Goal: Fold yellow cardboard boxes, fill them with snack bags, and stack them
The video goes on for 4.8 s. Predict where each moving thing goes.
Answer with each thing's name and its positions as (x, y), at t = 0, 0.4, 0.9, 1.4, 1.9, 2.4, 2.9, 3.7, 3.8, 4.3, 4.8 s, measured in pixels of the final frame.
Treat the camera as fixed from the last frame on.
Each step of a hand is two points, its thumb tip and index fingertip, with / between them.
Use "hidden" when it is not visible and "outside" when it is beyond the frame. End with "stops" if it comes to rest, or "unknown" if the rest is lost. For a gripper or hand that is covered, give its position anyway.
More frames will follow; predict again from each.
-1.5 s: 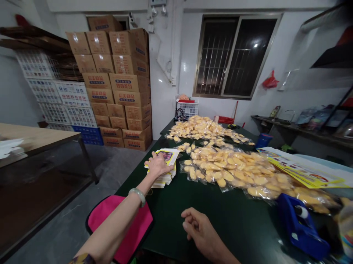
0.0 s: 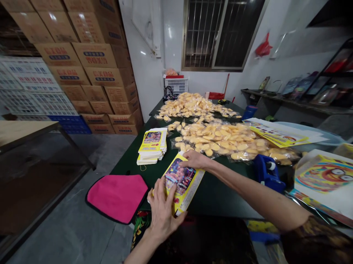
yellow printed cardboard box: (181, 180) (193, 167) (205, 169) (199, 162) (200, 170) (199, 173) (197, 169) (193, 172) stops
left hand: (181, 206)/(176, 185) (191, 189)/(182, 160) (218, 197)/(206, 182) (202, 165)/(195, 158) (201, 170)/(190, 153) (188, 163)/(190, 165) (187, 155)/(183, 148) (180, 153)/(181, 156) (185, 155)/(182, 155) (187, 158)/(187, 156) (192, 163)/(188, 159)
right hand: (179, 166)/(185, 165) (196, 174)/(195, 178) (206, 187)/(212, 195) (224, 168)/(216, 162) (213, 165)/(217, 153) (217, 165)/(210, 164) (212, 157)/(211, 154) (206, 156)/(204, 160) (205, 156)/(203, 158) (206, 159)/(201, 158) (205, 164)/(201, 159)

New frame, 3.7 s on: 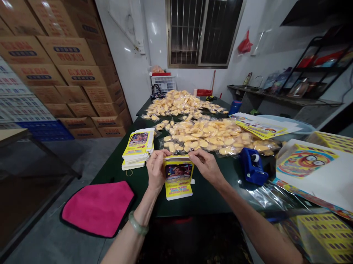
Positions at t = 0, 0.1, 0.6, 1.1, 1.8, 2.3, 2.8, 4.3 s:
left hand: (165, 155)/(166, 158) (169, 157)/(166, 157) (172, 160)/(172, 158) (178, 165)/(174, 160) (178, 163)/(173, 158) (178, 162)/(173, 157) (177, 161)/(171, 158) (178, 160)/(181, 153)
right hand: (191, 156)/(190, 160) (190, 157)/(189, 159) (192, 159)/(187, 158) (192, 165)/(187, 159) (259, 164)/(262, 168) (260, 170)/(262, 174) (253, 177)/(253, 182) (179, 177)/(188, 163)

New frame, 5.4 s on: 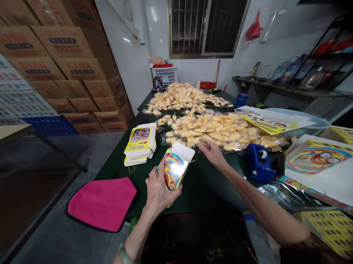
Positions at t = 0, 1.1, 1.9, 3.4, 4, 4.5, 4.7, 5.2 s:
yellow printed cardboard box: (175, 168) (180, 163) (176, 169) (159, 170) (176, 169) (185, 169) (185, 169) (177, 166)
bunch of clear snack bags: (205, 143) (197, 146) hidden hidden hidden hidden hidden hidden
bunch of clear snack bags: hidden hidden hidden (199, 141) (211, 125) (190, 150) (190, 153) hidden
left hand: (177, 183)/(164, 159) (181, 178)/(168, 156) (182, 184)/(165, 164) (171, 181)/(147, 167) (179, 181)/(161, 165) (185, 182)/(173, 164) (185, 183)/(174, 165) (187, 176)/(163, 162)
right hand: (197, 147)/(196, 144) (197, 142)/(201, 139) (175, 170)/(172, 163) (193, 143)/(186, 136) (221, 119)/(217, 121) (192, 140)/(193, 136) (189, 148)/(192, 151) (177, 166)/(174, 160)

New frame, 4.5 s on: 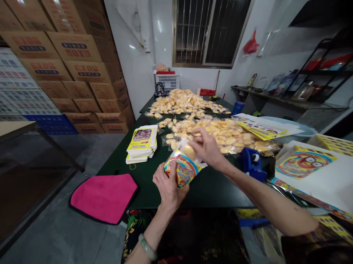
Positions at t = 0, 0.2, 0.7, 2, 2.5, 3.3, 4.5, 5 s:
yellow printed cardboard box: (183, 167) (183, 167) (176, 164) (174, 172) (173, 174) (173, 176) (179, 166) (179, 166)
left hand: (183, 179)/(173, 161) (183, 180)/(174, 163) (185, 173)/(164, 159) (166, 160)/(160, 154) (160, 162)/(161, 163) (164, 166)/(170, 166) (177, 163)/(173, 159) (177, 162)/(173, 159)
right hand: (191, 140)/(192, 136) (188, 147)/(190, 150) (176, 163)/(174, 158) (185, 163)/(183, 158) (187, 167)/(183, 164) (188, 168)/(183, 165) (266, 170)/(266, 174) (261, 159)/(260, 164)

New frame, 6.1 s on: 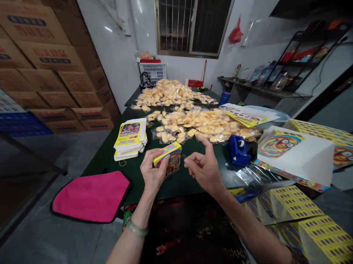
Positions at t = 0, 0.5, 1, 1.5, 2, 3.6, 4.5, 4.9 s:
yellow printed cardboard box: (170, 159) (167, 158) (168, 163) (254, 144) (306, 145) (283, 146) stops
yellow printed cardboard box: (130, 132) (130, 132) (130, 132) (130, 132) (130, 132) (131, 132) (155, 128) (178, 153)
left hand: (167, 155)/(164, 153) (167, 157)/(160, 155) (163, 152)/(165, 147) (188, 158)/(182, 147) (189, 165)/(188, 160) (142, 139)/(127, 134) (154, 151)/(147, 132) (171, 176)/(175, 161)
right hand: (186, 158)/(193, 139) (167, 153)/(178, 143) (169, 173)/(175, 160) (262, 154)/(260, 145) (300, 140)/(295, 134) unknown

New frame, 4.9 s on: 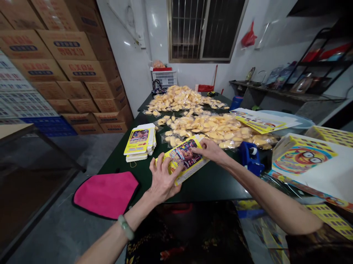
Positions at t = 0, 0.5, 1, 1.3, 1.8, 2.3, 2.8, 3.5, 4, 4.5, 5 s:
yellow printed cardboard box: (185, 157) (193, 162) (192, 163) (185, 161) (182, 168) (175, 168) (171, 171) (171, 175) (170, 177) (170, 176) (175, 172)
left hand: (178, 180)/(182, 165) (187, 185)/(181, 163) (197, 186)/(193, 177) (187, 172)/(186, 159) (184, 179)/(173, 157) (178, 182)/(150, 162) (158, 162)/(154, 157) (160, 163)/(161, 163) (161, 161)/(163, 163) (170, 170)/(166, 167) (170, 166)/(165, 163)
right hand: (191, 149)/(201, 149) (196, 159)/(197, 160) (190, 175)/(190, 181) (203, 155)/(197, 155) (194, 168)/(195, 154) (191, 169)/(186, 156) (187, 158)/(185, 154) (183, 164)/(180, 162) (183, 166)/(176, 162) (182, 167)/(177, 164) (265, 159)/(265, 161)

